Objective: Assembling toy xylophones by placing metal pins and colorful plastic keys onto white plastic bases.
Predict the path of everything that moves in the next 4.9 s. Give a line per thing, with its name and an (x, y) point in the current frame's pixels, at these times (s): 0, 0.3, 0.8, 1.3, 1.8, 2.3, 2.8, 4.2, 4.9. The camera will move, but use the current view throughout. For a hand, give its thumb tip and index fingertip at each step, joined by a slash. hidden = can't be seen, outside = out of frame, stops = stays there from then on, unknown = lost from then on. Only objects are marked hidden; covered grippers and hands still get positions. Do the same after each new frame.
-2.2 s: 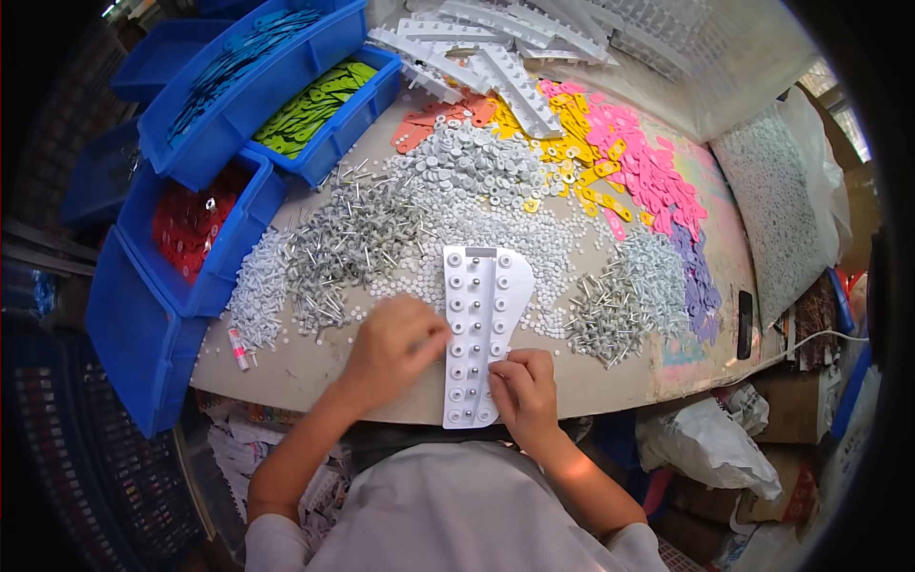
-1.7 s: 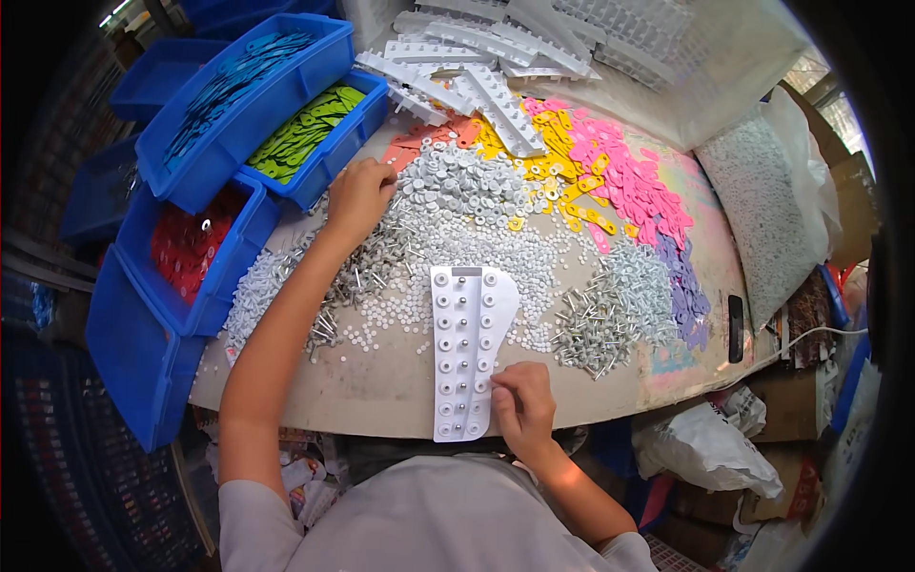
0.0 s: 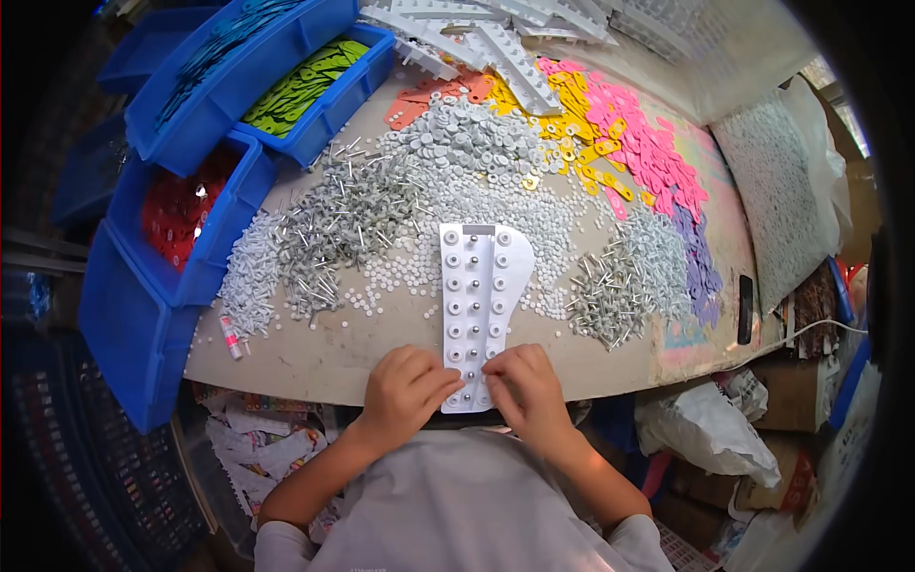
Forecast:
orange key: hidden hidden hidden hidden hidden hidden hidden (152, 318) (112, 300)
left hand: (455, 385)/(450, 375) (444, 363)/(437, 354) (389, 137)/(386, 129) (381, 131)/(377, 128) (460, 384)/(466, 376) (453, 406)/(452, 400) (454, 410)/(453, 401) (157, 321)/(161, 322) (121, 304)/(121, 309)
right hand: (493, 381)/(492, 373) (489, 383)/(487, 371) (488, 390)/(493, 373) (498, 383)/(504, 369) (472, 395)/(479, 379) (491, 400)/(498, 398) (484, 398)/(496, 398) (223, 206)/(210, 201) (208, 199)/(205, 189)

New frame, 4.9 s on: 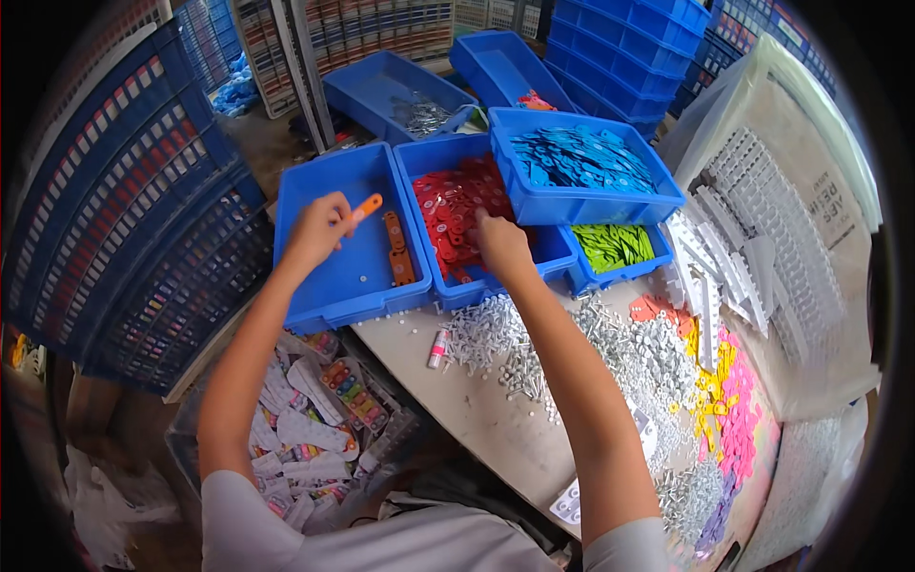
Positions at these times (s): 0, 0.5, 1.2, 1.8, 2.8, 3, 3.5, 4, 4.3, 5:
orange key: (365, 210) (494, 370) (629, 411) (639, 421) hidden hidden hidden (635, 419) stops
red key: hidden (588, 284) (615, 429) stops
blue key: hidden hidden hidden hidden hidden hidden hidden (556, 145) (545, 127) (634, 429)
green key: hidden hidden hidden hidden hidden hidden hidden (648, 265) (669, 370) (641, 471)
left hand: (359, 218)/(351, 220) (476, 372)/(480, 369) (604, 400)/(599, 394) (621, 411)/(634, 382) (535, 188)/(533, 187) (539, 163)/(532, 162) (554, 139)/(548, 142) (546, 139)/(550, 133) (536, 123)/(535, 119) (586, 414)/(585, 411)
right hand: (481, 234)/(483, 224) (591, 275)/(595, 256) (618, 430)/(634, 421) (613, 429)/(653, 409) (576, 258)/(582, 255) (569, 258)/(572, 251) (576, 260)/(573, 254) (645, 261)/(639, 253) (657, 382)/(656, 355) (627, 482)/(636, 479)

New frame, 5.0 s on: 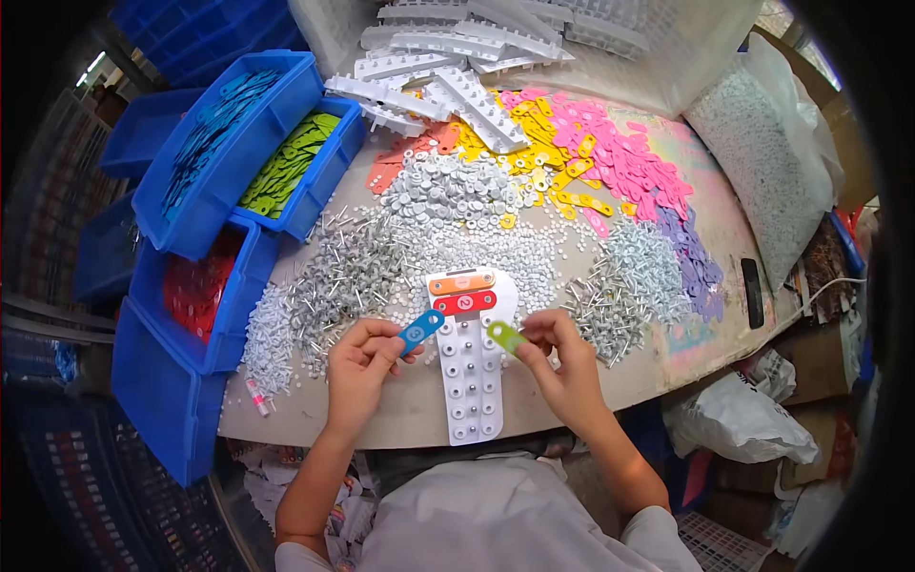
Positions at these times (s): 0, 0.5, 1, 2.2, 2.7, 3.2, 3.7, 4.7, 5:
blue key: (416, 333) (450, 325) (469, 326) stops
green key: (508, 339) (459, 349) (470, 347) stops
salmon key: hidden hidden hidden hidden (431, 242) (455, 328) (428, 374) (470, 369) (471, 366)
yellow key: hidden hidden hidden hidden (533, 209) (549, 227) (497, 377) (469, 391) (473, 388)
left hand: (395, 337)/(397, 331) (427, 330)/(418, 327) (459, 327)/(448, 318) (387, 181)/(378, 182) (414, 235)/(418, 253) (440, 324)/(446, 330) (416, 370)/(419, 365) (451, 373)/(434, 353) (426, 391)/(421, 382)
right hand: (514, 352)/(523, 340) (468, 345)/(477, 330) (472, 345)/(503, 299) (504, 221)/(528, 215) (529, 219)/(542, 220) (553, 222)/(557, 220) (516, 372)/(516, 360) (494, 374)/(513, 343) (599, 229)/(606, 226)

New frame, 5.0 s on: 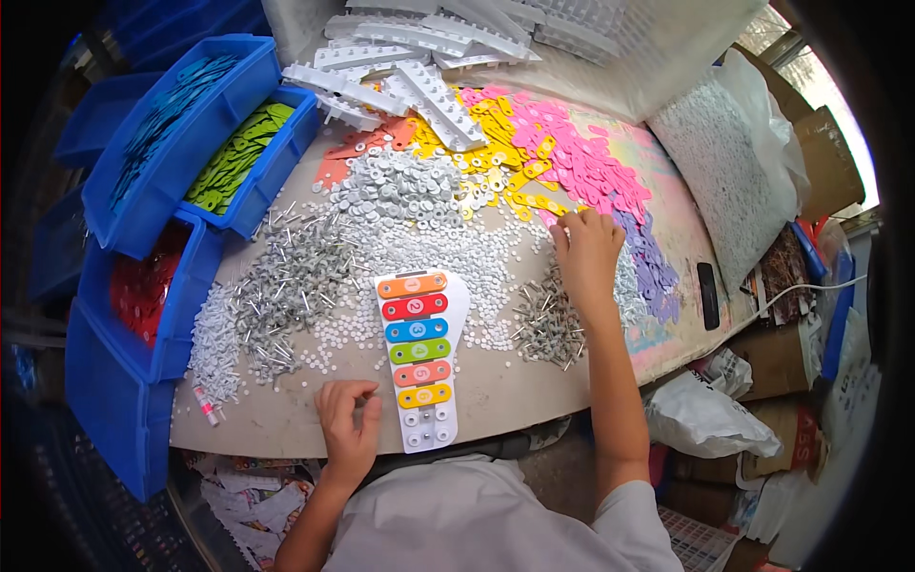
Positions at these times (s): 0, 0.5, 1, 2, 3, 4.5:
pink key: (549, 219) (541, 227) (423, 422) (424, 402) stops
purple key: hidden hidden hidden (668, 298) (437, 457) (426, 419)
left hand: (376, 398)/(370, 389) (372, 395)/(371, 387) (410, 415)/(389, 381) (382, 417)/(365, 389) (435, 464)/(425, 460) (420, 440)/(396, 408)
right hand: (553, 231)/(560, 228) (536, 229)/(540, 221) (428, 417)/(440, 411) (659, 302)/(662, 303) (449, 459)/(448, 443) (622, 324)/(625, 320)

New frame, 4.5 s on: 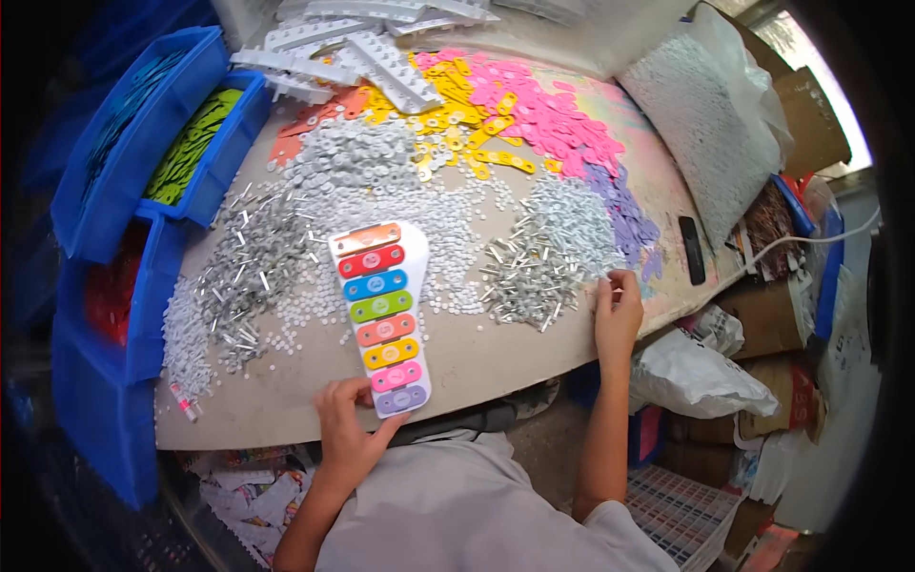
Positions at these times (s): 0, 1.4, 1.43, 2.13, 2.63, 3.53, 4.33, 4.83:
left hand: (401, 414)/(371, 383) (209, 360)/(206, 350) (212, 355)/(208, 346) (347, 230)/(353, 230) (359, 231)/(351, 244) (410, 333)/(398, 289) (275, 368)/(270, 360) (221, 377)/(212, 370)
right hand: (607, 282)/(610, 278) (420, 224)/(420, 228) (413, 216)/(413, 222) (399, 221)/(414, 231) (395, 223)/(424, 231) (606, 267)/(613, 247) (611, 250)/(614, 250) (627, 224)/(629, 230)

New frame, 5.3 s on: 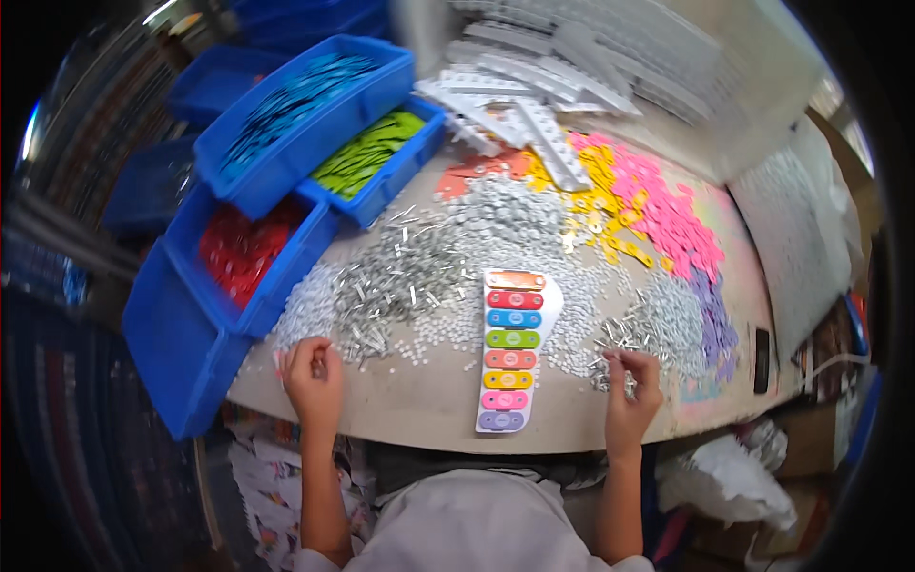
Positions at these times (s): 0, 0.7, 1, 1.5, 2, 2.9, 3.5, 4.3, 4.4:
left hand: (330, 352)/(331, 347) (485, 294)/(490, 295) (488, 293)/(490, 295) (500, 299)/(480, 297) (500, 297)/(483, 296) (331, 316)/(328, 311) (320, 308)/(319, 307) (495, 317)/(486, 302) (495, 315)/(481, 298)
right hand: (613, 362)/(617, 357) (536, 302)/(547, 298) (539, 299)/(549, 296) (529, 301)/(549, 292) (532, 305)/(549, 290) (682, 335)/(685, 332) (546, 316)/(553, 310) (531, 317)/(554, 290) (530, 318)/(552, 292)

